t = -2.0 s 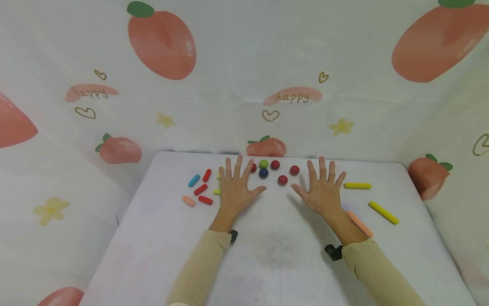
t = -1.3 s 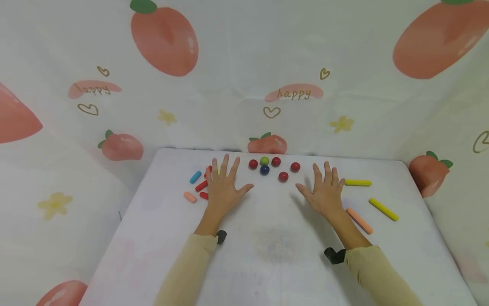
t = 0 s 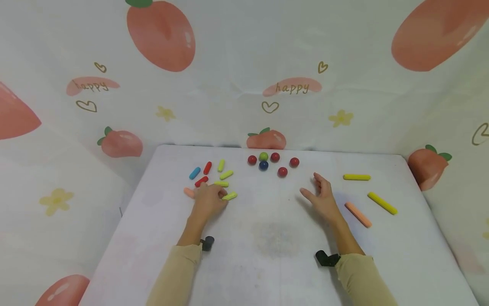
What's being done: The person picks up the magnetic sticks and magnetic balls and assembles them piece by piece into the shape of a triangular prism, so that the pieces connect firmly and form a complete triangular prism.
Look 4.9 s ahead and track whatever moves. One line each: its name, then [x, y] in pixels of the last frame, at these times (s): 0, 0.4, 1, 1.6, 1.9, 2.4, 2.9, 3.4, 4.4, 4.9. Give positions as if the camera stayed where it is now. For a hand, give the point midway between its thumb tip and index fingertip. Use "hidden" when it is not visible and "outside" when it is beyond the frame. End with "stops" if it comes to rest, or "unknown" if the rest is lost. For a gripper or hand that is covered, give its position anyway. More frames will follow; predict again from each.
short lime magnetic stick: [230, 196] [256, 193] [266, 197] [269, 198] [269, 195] [270, 197] [272, 194] [271, 196] [276, 187] [275, 192]
red magnetic ball: [283, 172] [283, 172] [283, 172] [283, 174] [283, 189] [283, 197] [284, 195] [285, 196] [290, 189] [288, 192]
red magnetic ball: [252, 160] [252, 160] [252, 160] [252, 160] [252, 160] [252, 160] [252, 160] [252, 159] [258, 182] [262, 190]
left hand: [225, 199] [251, 193] [262, 198] [264, 199] [264, 197] [262, 195] [247, 161] [250, 160] [256, 183] [259, 192]
right hand: [308, 181] [306, 183] [299, 183] [278, 175] [279, 189] [278, 197] [280, 197] [280, 197] [284, 191] [284, 194]

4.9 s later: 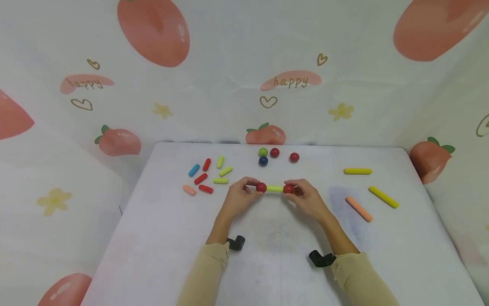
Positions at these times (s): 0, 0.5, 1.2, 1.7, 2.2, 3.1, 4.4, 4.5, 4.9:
short lime magnetic stick: [221, 181] [221, 181] [222, 182] [222, 182] [258, 176] [268, 181] [266, 179] stops
left hand: [258, 188] [255, 191] [236, 181] [221, 182] [254, 176] [264, 180] [262, 183] [261, 185] [257, 192]

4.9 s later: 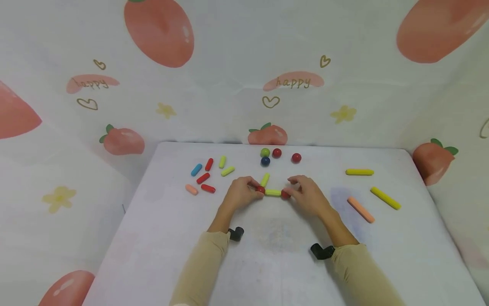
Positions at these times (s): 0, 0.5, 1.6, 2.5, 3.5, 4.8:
short lime magnetic stick: [273, 193] [273, 193] [275, 194] [271, 180] stops
short lime magnetic stick: [265, 179] [265, 179] [271, 180] [282, 180] stops
short lime magnetic stick: [228, 171] [228, 171] [228, 171] [228, 171] [231, 171] [277, 190]
red magnetic ball: [286, 194] [286, 194] [288, 196] [265, 190] [264, 191] hidden
red magnetic ball: [261, 191] [260, 192] [263, 189] [275, 170] stops
red magnetic ball: [296, 158] [296, 158] [279, 171] [290, 189] stops
left hand: [259, 192] [260, 192] [263, 190] [265, 190] [229, 172] [273, 191]
right hand: [285, 184] [295, 159] [276, 171] [285, 190] stops

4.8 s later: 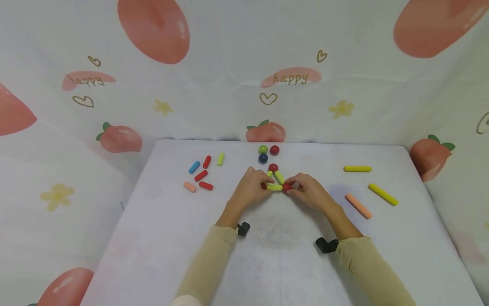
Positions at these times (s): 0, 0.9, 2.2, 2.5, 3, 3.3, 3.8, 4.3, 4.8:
short red magnetic stick: [206, 185] [206, 185] hidden [206, 186] [213, 183] [238, 177] [258, 181] [265, 184] [264, 184]
left hand: [270, 188] [258, 188] [229, 178] [203, 182] [213, 184] [237, 178] [257, 183] [253, 164] [260, 158]

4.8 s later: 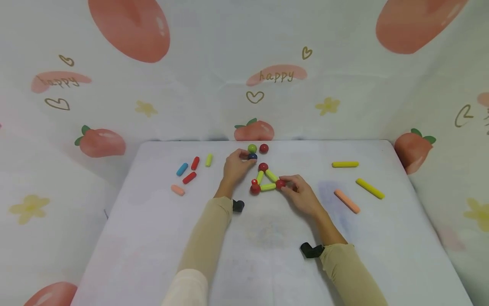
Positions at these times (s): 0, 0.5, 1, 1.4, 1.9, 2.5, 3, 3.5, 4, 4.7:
short lime magnetic stick: [260, 177] [260, 177] [260, 177] [263, 181] [270, 180] stops
short lime magnetic stick: [271, 176] [271, 176] [271, 176] [273, 190] [275, 191] [275, 191] [275, 191] [275, 191] [285, 187] [276, 190]
short lime magnetic stick: [268, 186] [268, 186] [268, 186] [260, 192] [261, 189] [261, 189] [261, 189] [261, 189] [272, 190] [263, 186]
red magnetic ball: [255, 189] [255, 189] [255, 189] [252, 183] [257, 178] [257, 178] [257, 178] [257, 178] [263, 181] [260, 176]
red magnetic ball: [263, 167] [263, 167] [263, 167] [277, 178] [282, 181] [283, 181] [283, 181] [283, 181] [287, 177] [285, 181]
red magnetic ball: [280, 184] [280, 184] [280, 184] [268, 203] [266, 202] [266, 202] [266, 202] [266, 202] [281, 200] [267, 199]
short red magnetic stick: [254, 184] [254, 184] [254, 184] [252, 177] [258, 172] [258, 172] [258, 172] [258, 172] [263, 175] [261, 169]
short red magnetic stick: [189, 178] [189, 178] [189, 178] [189, 178] [189, 178] [191, 175] [249, 184] [270, 196] [282, 194] [267, 193]
dark blue magnetic ball: [252, 157] [250, 169] [251, 176] [251, 168] [258, 163] [258, 163] [258, 163] [258, 163] [264, 167] [262, 160]
green magnetic ball: [252, 149] [252, 149] [252, 149] [252, 149] [252, 149] [252, 149] [252, 149] [252, 149] [252, 149] [239, 162]
left hand: [249, 158] [247, 169] [246, 178] [247, 185] [212, 170] [193, 174] [249, 186] [258, 188] [249, 148] [238, 162]
right hand: [278, 184] [279, 186] [278, 186] [277, 187] [278, 180] [280, 181] [280, 182] [281, 179] [286, 175] [283, 180]

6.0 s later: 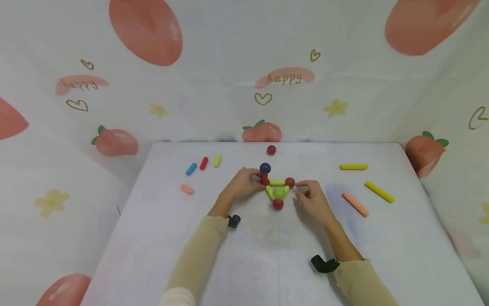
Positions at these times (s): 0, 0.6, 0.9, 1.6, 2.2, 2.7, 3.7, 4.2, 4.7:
short lime magnetic stick: [277, 182] [267, 174] stops
short lime magnetic stick: [287, 190] [279, 175] [279, 172] [280, 172] [280, 172] [280, 172] hidden hidden hidden
short lime magnetic stick: [270, 193] [274, 185] stops
red magnetic ball: [290, 182] [274, 165] stops
red magnetic ball: [278, 204] [287, 185] [287, 181] [287, 183] [287, 183] [287, 183] [287, 183] hidden hidden
short red magnetic stick: [278, 200] [288, 180] [289, 176] [289, 177] [289, 177] [289, 177] hidden hidden hidden
green magnetic ball: [279, 193] [289, 173] [290, 168] [290, 169] [290, 169] [290, 169] hidden hidden hidden
long peach magnetic stick: [355, 204] [355, 204] [355, 204] [353, 203] [351, 201] [326, 173] [277, 169] [278, 174] [278, 174]
right hand: [294, 191] [286, 189] [286, 182] [326, 188] [348, 201] [323, 172] [269, 166] [272, 174] [273, 177]

